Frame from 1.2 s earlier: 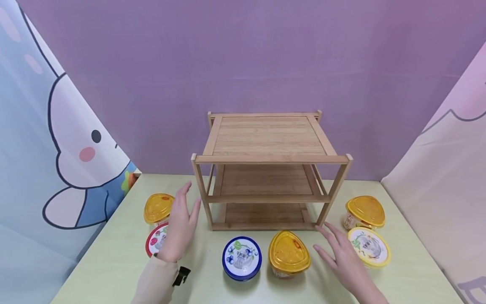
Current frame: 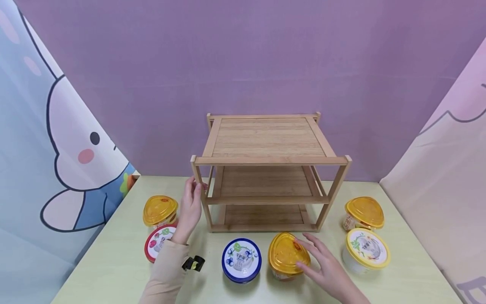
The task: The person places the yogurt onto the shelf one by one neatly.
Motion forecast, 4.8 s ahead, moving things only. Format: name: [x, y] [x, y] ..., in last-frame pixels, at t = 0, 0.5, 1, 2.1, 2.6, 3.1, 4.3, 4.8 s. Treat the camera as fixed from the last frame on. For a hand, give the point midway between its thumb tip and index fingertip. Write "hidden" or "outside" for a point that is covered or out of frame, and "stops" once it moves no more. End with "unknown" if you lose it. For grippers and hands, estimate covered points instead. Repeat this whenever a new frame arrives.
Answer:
peach yogurt cup with orange lid: [288, 256] [288, 256] [287, 255] [288, 254] [289, 253] [293, 247] [277, 192] [259, 151]
right hand: [295, 253] [289, 258] [288, 257] [290, 259] [292, 260] [296, 252] [283, 194] [267, 149]

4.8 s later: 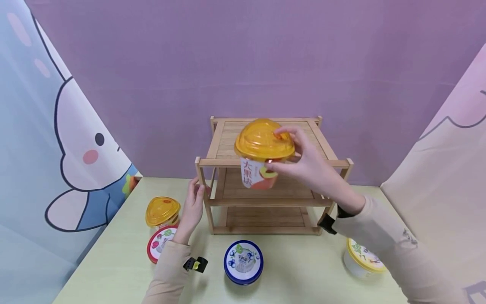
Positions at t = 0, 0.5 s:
peach yogurt cup with orange lid: [263, 152] [246, 133]
right hand: [270, 150] [252, 126]

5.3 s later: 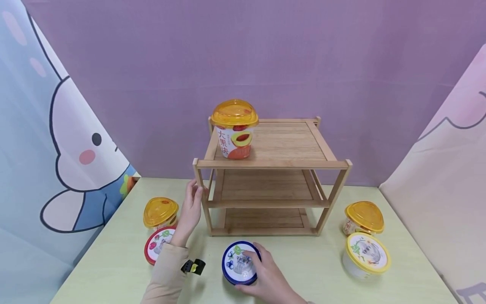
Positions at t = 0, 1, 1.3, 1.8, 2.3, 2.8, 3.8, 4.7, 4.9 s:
white yogurt cup with blue lid: [241, 263] [244, 263] [244, 262] [245, 260] [244, 261] [245, 261] [251, 253] [280, 225] [285, 220]
right hand: [237, 271] [241, 271] [244, 272] [242, 267] [239, 267] [240, 266] [248, 256] [279, 228] [285, 221]

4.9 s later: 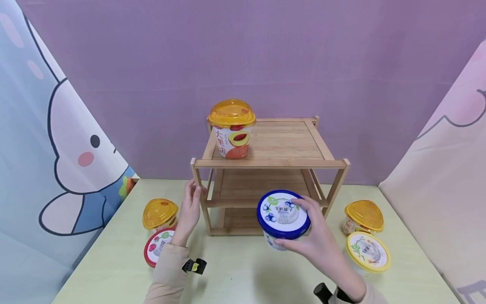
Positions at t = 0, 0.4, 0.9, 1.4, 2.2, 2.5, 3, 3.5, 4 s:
white yogurt cup with blue lid: [283, 220] [292, 203] [302, 175] [309, 148] [307, 135] stops
right hand: [283, 221] [293, 203] [305, 172] [313, 140] [311, 124] stops

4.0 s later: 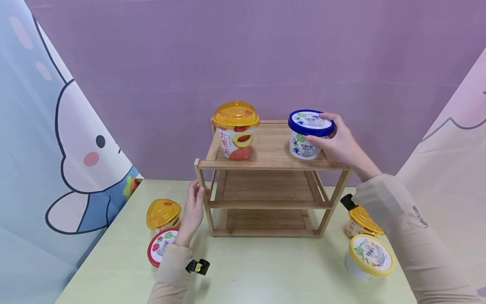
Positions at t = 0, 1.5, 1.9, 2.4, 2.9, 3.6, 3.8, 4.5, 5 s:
right hand: [314, 125] [354, 168] [357, 190] [358, 217] [363, 239] [363, 255] [364, 257] [361, 256] [359, 253]

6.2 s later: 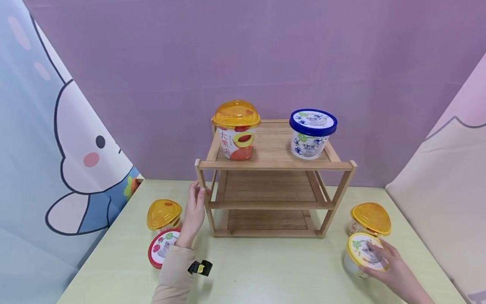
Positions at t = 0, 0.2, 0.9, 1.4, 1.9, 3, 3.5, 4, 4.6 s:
white yogurt cup with yellow lid: [366, 256] [365, 256] [361, 255] [361, 255] [360, 256] [358, 256] [355, 253] [344, 243] [321, 229]
right hand: [365, 259] [362, 257] [354, 255] [353, 254] [360, 259] [360, 259] [356, 254] [346, 247] [325, 233]

